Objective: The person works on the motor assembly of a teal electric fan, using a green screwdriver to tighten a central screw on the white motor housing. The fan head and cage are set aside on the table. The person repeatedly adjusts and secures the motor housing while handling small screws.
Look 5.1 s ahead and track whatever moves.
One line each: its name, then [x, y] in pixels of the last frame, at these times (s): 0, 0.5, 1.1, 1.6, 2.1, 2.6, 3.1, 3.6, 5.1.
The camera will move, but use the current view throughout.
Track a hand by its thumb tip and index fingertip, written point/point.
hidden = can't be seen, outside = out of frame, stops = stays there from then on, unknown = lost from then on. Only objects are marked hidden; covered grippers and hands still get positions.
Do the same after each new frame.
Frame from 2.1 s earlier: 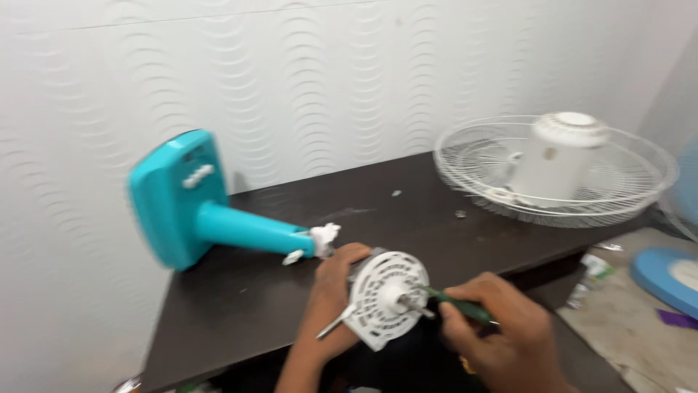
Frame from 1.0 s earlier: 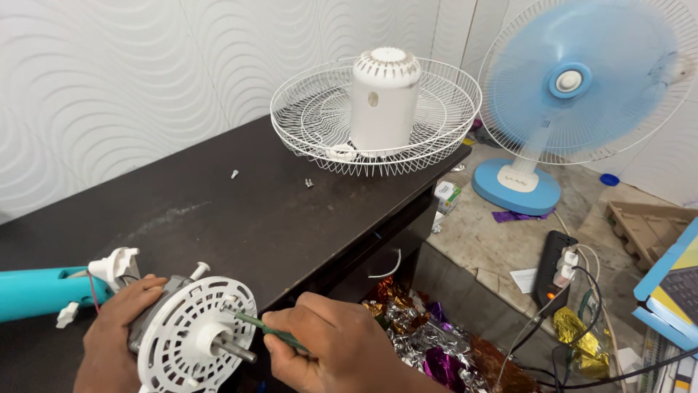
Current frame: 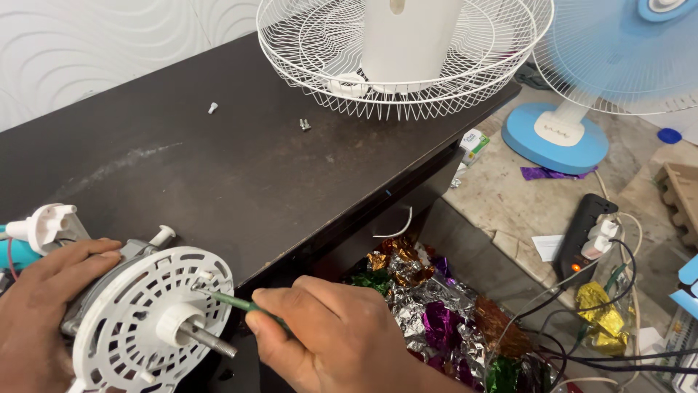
fan motor with white housing: [150, 319] [158, 320] [166, 316] [163, 314] [162, 315] [159, 318] [162, 315] [162, 313] [144, 308]
green screwdriver: [242, 305] [247, 302] [255, 296] [247, 292] [245, 291] [247, 293] [252, 292] [244, 291] [259, 280]
left hand: [144, 338]/[102, 262] [146, 332]/[114, 259] [140, 327]/[122, 260] [150, 324]/[118, 261] [148, 317]/[119, 259] [149, 315]/[117, 261] [148, 325]/[116, 259] [153, 332]/[116, 256] [148, 325]/[105, 256]
right hand: [254, 321]/[262, 297] [255, 328]/[264, 300] [256, 313]/[269, 295] [246, 309]/[259, 285] [242, 300]/[256, 282] [245, 307]/[255, 283] [247, 305]/[260, 287] [237, 304]/[247, 283] [252, 298]/[265, 263]

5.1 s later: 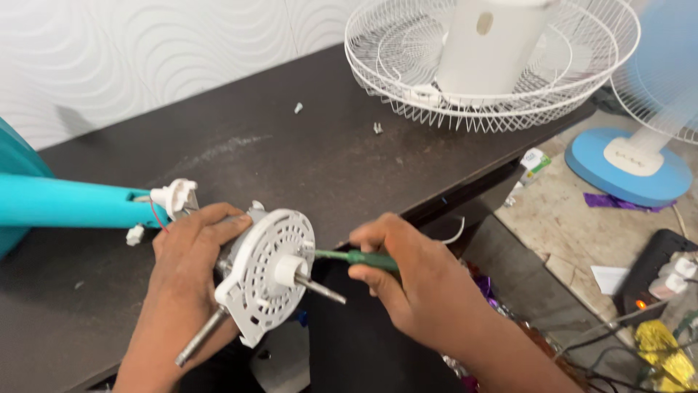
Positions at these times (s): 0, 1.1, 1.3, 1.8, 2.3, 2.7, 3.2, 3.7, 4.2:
fan motor with white housing: [265, 271] [273, 279] [269, 278] [271, 278] [269, 275] [266, 271] [232, 243] [231, 241] [225, 242]
green screwdriver: [360, 259] [365, 287] [365, 285] [352, 284] [350, 284] [336, 285] [333, 236] [319, 231] [312, 228]
left hand: [264, 286]/[243, 223] [246, 273]/[247, 235] [256, 275]/[247, 237] [249, 274]/[245, 235] [252, 278]/[245, 235] [252, 291]/[242, 238] [185, 215]/[188, 179] [253, 207]/[240, 205] [239, 210]/[233, 198]
right hand: [355, 273]/[364, 245] [362, 296]/[370, 286] [367, 284]/[372, 287] [356, 294]/[359, 287] [357, 293]/[358, 276] [335, 286]/[335, 269] [324, 242]/[321, 223] [312, 237]/[306, 220] [309, 235]/[304, 218]

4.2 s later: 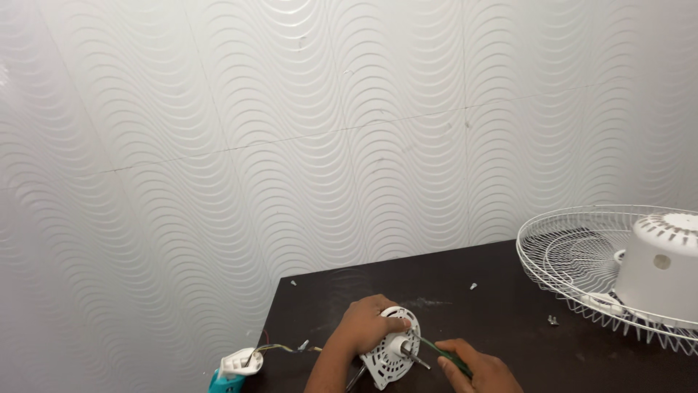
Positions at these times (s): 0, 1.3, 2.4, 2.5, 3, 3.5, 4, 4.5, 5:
green screwdriver: [447, 355] [446, 350] [446, 344] [443, 343] [428, 337] [425, 332] [425, 324] [423, 330] [427, 335]
left hand: [406, 325]/[398, 314] [403, 324]/[398, 313] [403, 323]/[398, 313] [402, 323]/[397, 315] [401, 319]/[398, 312] [402, 320]/[400, 316] [402, 312]/[402, 306] [402, 314]/[402, 304] [400, 316]/[400, 293]
right hand: [445, 360]/[441, 344] [430, 347]/[435, 338] [434, 338]/[438, 343] [433, 336]/[437, 341] [428, 337]/[433, 331] [432, 344]/[430, 326] [440, 326]/[428, 333] [431, 334]/[434, 341] [437, 329]/[426, 347]

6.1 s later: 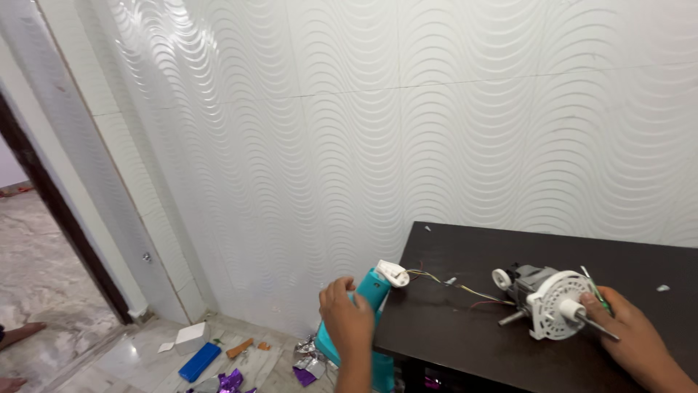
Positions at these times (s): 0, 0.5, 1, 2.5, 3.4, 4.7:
fan motor with white housing: [554, 301] [570, 315] [578, 329] [618, 333] [630, 334] [625, 334]
green screwdriver: [599, 296] [622, 312] [638, 328] [670, 306] outside outside
teal fan base: [354, 327] [361, 314] [373, 236] [500, 217] stops
left hand: [361, 295]/[350, 279] [392, 301]/[376, 269] [436, 236]/[454, 203] [597, 327]/[562, 329] [597, 326]/[556, 337] [569, 331]/[574, 324]
right hand: [586, 297]/[585, 305] [598, 303]/[602, 317] [624, 306]/[616, 326] [696, 323]/[665, 324] outside [675, 331]/[664, 303]

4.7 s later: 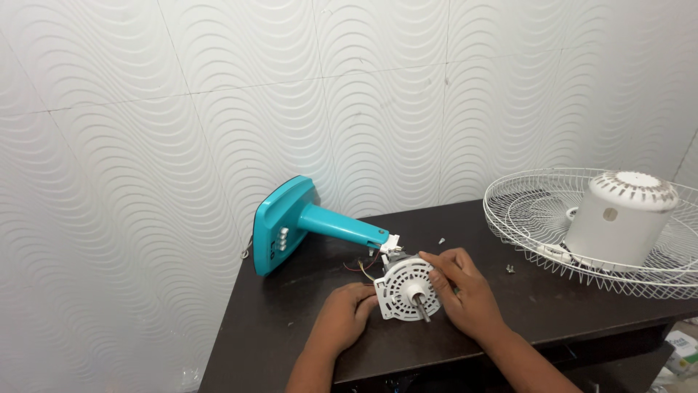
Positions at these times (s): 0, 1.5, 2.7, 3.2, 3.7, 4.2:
left hand: [377, 301]/[381, 293] [383, 296]/[382, 292] [391, 296]/[383, 295] [392, 293]/[381, 296] [391, 290]/[381, 298] [387, 287]/[380, 296]
right hand: [432, 273]/[423, 254] [429, 267]/[433, 263] [526, 283]/[520, 268] [526, 284]/[519, 272] [528, 284]/[521, 277] [520, 283]/[521, 279]

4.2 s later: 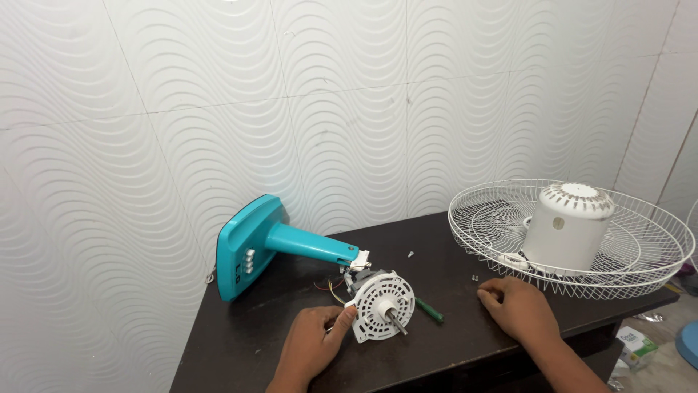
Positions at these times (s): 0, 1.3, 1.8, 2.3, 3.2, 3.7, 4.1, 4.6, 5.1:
fan motor with white housing: [382, 303] [380, 302] [383, 303] [382, 304] [369, 300] [370, 304] stops
small metal screw: hidden [497, 286] hidden hidden hidden [404, 272] [369, 287] [369, 296] hidden
left hand: [355, 306]/[349, 315] [355, 304]/[348, 315] [355, 307]/[348, 316] [354, 303]/[348, 318] [355, 306]/[342, 298] [355, 306]/[348, 313] [355, 309]/[343, 313] [359, 310]/[351, 306] [360, 313]/[350, 316]
right hand: [482, 292]/[484, 287] [503, 293]/[501, 283] [493, 299]/[494, 289] [497, 301]/[503, 291] [502, 291]/[504, 286] [409, 283]/[411, 274] [376, 296]/[374, 285] [375, 300]/[374, 289] [369, 301]/[375, 293]

